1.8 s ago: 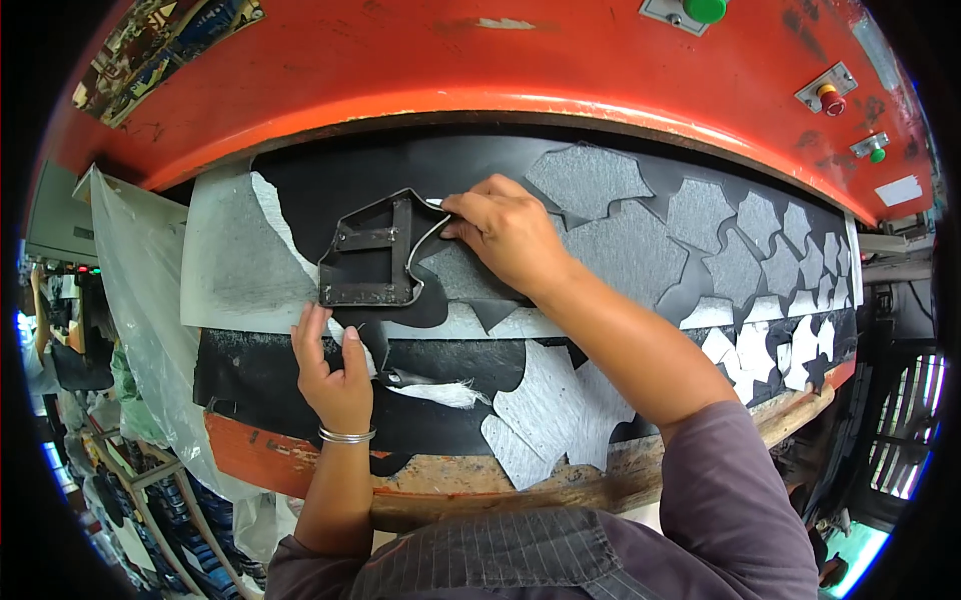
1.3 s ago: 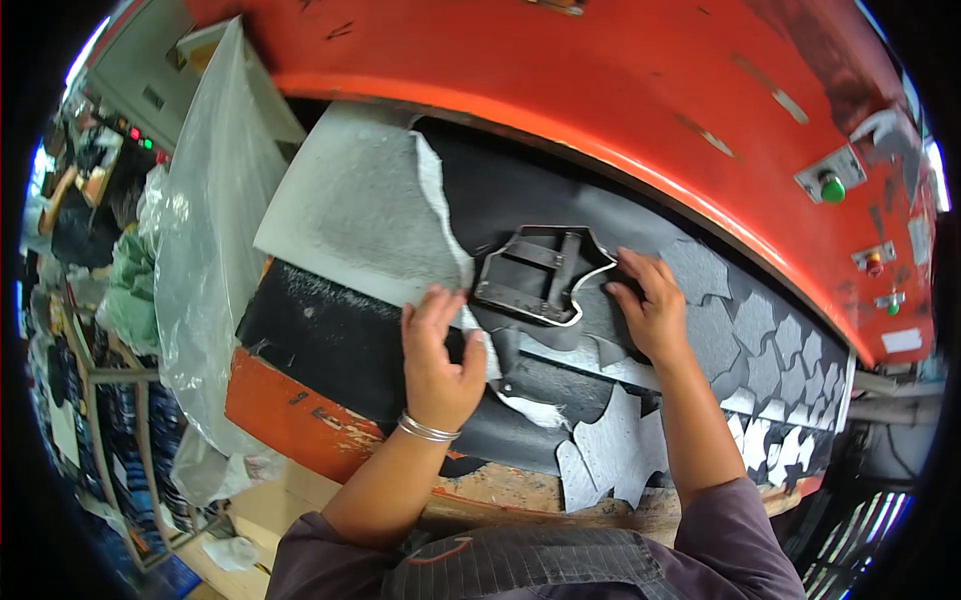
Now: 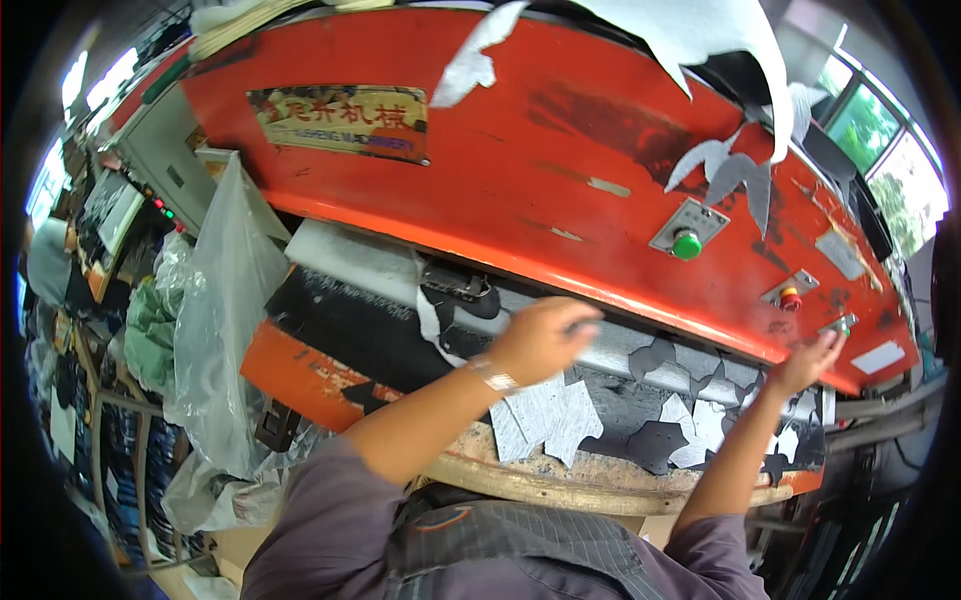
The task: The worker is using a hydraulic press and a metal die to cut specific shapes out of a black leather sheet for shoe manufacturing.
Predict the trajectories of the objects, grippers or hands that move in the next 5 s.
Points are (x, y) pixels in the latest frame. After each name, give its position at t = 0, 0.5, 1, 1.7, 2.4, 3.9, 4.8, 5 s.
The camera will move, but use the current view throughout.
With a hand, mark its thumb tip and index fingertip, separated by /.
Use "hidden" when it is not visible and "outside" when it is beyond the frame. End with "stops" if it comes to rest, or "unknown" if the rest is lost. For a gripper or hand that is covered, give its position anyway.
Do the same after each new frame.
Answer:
metal cutting die: (455, 280) hidden hidden (442, 290) (490, 412) (516, 244) (527, 230) (529, 229)
left hand: (594, 333)/(594, 315) (684, 333)/(664, 335) (505, 433)/(491, 428) (441, 334)/(427, 329) (482, 429)/(490, 375) (418, 300)/(400, 287) (495, 254)/(482, 214) (494, 254)/(481, 217)
right hand: (830, 335)/(836, 327) (871, 347)/(867, 342) (655, 314)/(681, 267) (490, 295)/(441, 262) (493, 471)/(474, 433) (545, 233)/(548, 233) (534, 265)/(573, 229) (536, 264)/(573, 229)

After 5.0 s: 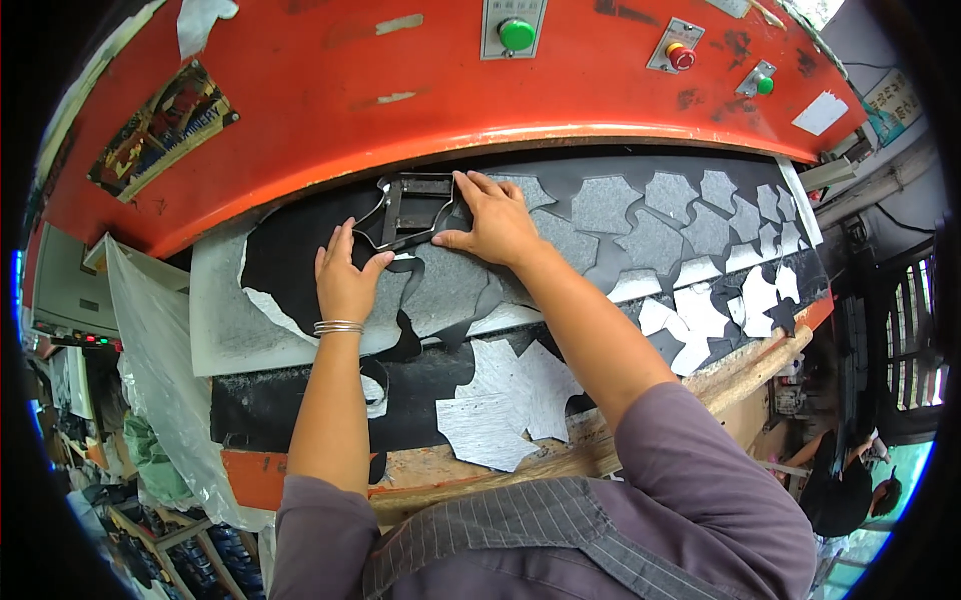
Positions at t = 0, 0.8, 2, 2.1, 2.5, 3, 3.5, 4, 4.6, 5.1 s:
metal cutting die: (407, 210) hidden (412, 233) (408, 243) (420, 351) (324, 286) (322, 286) (328, 290) (326, 287) (326, 310)
left hand: (387, 256)/(351, 223) (625, 160)/(600, 180) (377, 343)/(363, 318) (386, 342)/(367, 312) (434, 363)/(415, 341) (340, 377)/(315, 355) (309, 329)/(276, 298) (317, 338)/(288, 314) (316, 336)/(279, 309) (694, 224)/(681, 217)
right hand: (439, 242)/(463, 174) (815, 128)/(806, 132) (396, 260)/(424, 216) (404, 273)/(428, 233) (437, 401)/(441, 332) (340, 336)/(326, 283) (368, 309)/(373, 240) (382, 285)/(371, 252) (385, 298)/(375, 246) (836, 135)/(823, 148)

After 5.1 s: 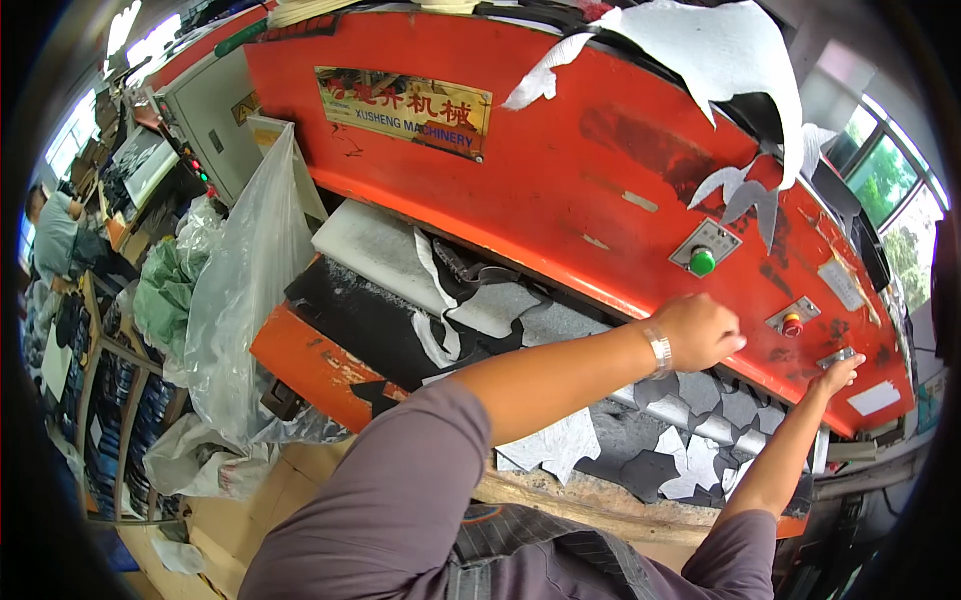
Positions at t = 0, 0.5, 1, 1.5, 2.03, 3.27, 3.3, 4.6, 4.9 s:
metal cutting die: (463, 267) (463, 267) (463, 267) (442, 286) (430, 374) (433, 232) (433, 233) hidden hidden
left hand: (730, 339)/(724, 336) (520, 400)/(500, 403) (466, 434)/(455, 438) (417, 341)/(417, 316) (423, 395)/(420, 335) (393, 241)/(391, 206) (393, 241)/(391, 205) (436, 501)/(423, 498) (419, 502)/(414, 500)
right hand: (862, 351)/(849, 364) (866, 386)/(871, 376) (505, 292)/(511, 247) (464, 318)/(454, 285) (445, 421)/(427, 381) (455, 266)/(475, 225) (454, 265)/(475, 225) (869, 415)/(882, 388) (416, 391)/(423, 347)

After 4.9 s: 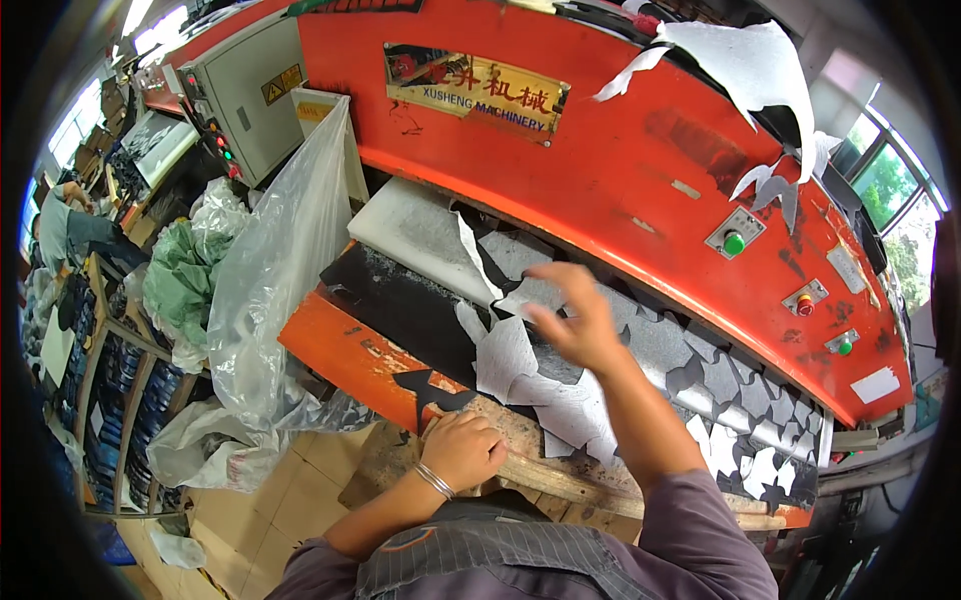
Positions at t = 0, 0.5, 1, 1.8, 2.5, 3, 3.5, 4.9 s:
metal cutting die: hidden (476, 199) (479, 242) (569, 227) (560, 210) (562, 207) (557, 210) (555, 203)
left hand: (503, 444)/(493, 445) (463, 230)/(462, 212) (479, 262)/(490, 204) (496, 341)/(480, 333) (502, 280)/(501, 270) (527, 235)/(529, 208) (523, 232)/(525, 208) (503, 199)/(509, 175)
right hand: (527, 315)/(537, 273) (489, 220)/(487, 177) (477, 259)/(488, 237) (581, 212)/(578, 194) (583, 195)/(584, 186) (563, 237)/(581, 214) (579, 240)/(585, 215) (576, 203)/(581, 212)

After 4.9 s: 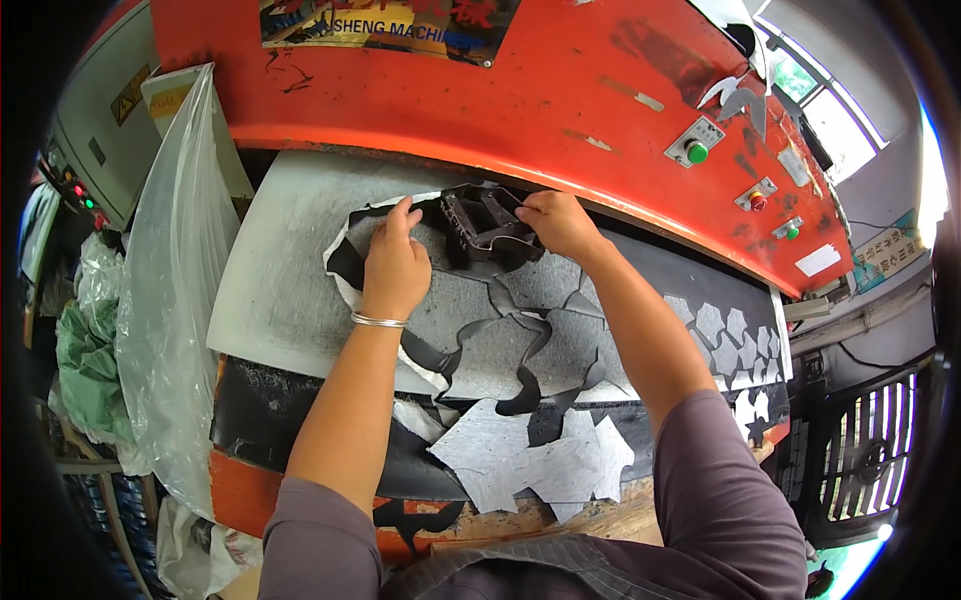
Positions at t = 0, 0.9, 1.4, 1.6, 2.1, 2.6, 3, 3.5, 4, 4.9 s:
metal cutting die: (486, 223) (479, 218) (459, 210) (469, 212) (474, 213) hidden hidden hidden hidden (478, 228)
left hand: (411, 242)/(407, 201) (424, 219)/(426, 179) (422, 204)/(423, 183) (419, 210)/(425, 183) (416, 213)/(426, 187) (588, 247)/(582, 233) (773, 235)/(751, 247) (798, 325)/(784, 317) (579, 529)/(554, 532) (499, 339)/(479, 299)
right hand: (516, 213)/(522, 221) (521, 263)/(534, 202) (519, 250)/(544, 190) (525, 252)/(545, 196) (527, 255)/(542, 202) (747, 263)/(764, 242) (835, 249)/(835, 258) (841, 263)/(839, 275) (670, 486)/(676, 445) (509, 285)/(513, 262)

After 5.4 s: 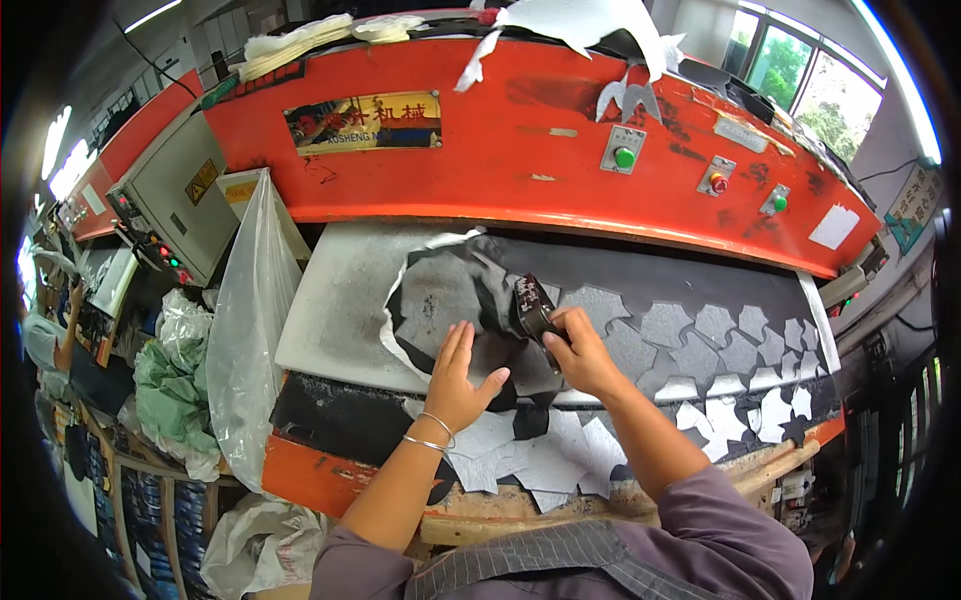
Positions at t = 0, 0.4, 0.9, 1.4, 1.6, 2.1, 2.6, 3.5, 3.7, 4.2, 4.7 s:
metal cutting die: (536, 315) (546, 393) (601, 365) (612, 334) (612, 334) (612, 334) (612, 334) (612, 334) (612, 334) (612, 334) hidden
pile of large cut leather pieces: (533, 453) (533, 453) (533, 453) (553, 437) (573, 432) (715, 405) (731, 407) (709, 427) (696, 430) (709, 438) (694, 383)
pile of small cut leather pieces: (739, 420) (739, 420) (739, 420) (739, 420) (739, 420) (739, 420) (776, 392) (779, 401) (771, 403) (838, 389) (789, 414)
black cut leather piece: hidden hidden (461, 427) (504, 431) (556, 418) (730, 400) (740, 399) (708, 410) (696, 424) (713, 429) (690, 366)
left hand: (506, 375)/(466, 326) (566, 426)/(530, 357) (444, 406)/(451, 404) (507, 457)/(482, 423) (569, 455)/(547, 426) (689, 430)/(667, 386) (725, 422)/(698, 385) (708, 416)/(694, 406) (690, 435)/(676, 418) (708, 441)/(697, 430) (695, 386)/(679, 362)
right hand: (545, 335)/(551, 328) (554, 409)/(545, 391) (604, 372)/(605, 362) (576, 437)/(601, 405) (583, 418)/(595, 382) (779, 361)/(790, 347) (787, 388)/(801, 380) (779, 399)/(774, 394) (764, 404)/(769, 378) (826, 387)/(823, 363) (783, 420)/(789, 390)

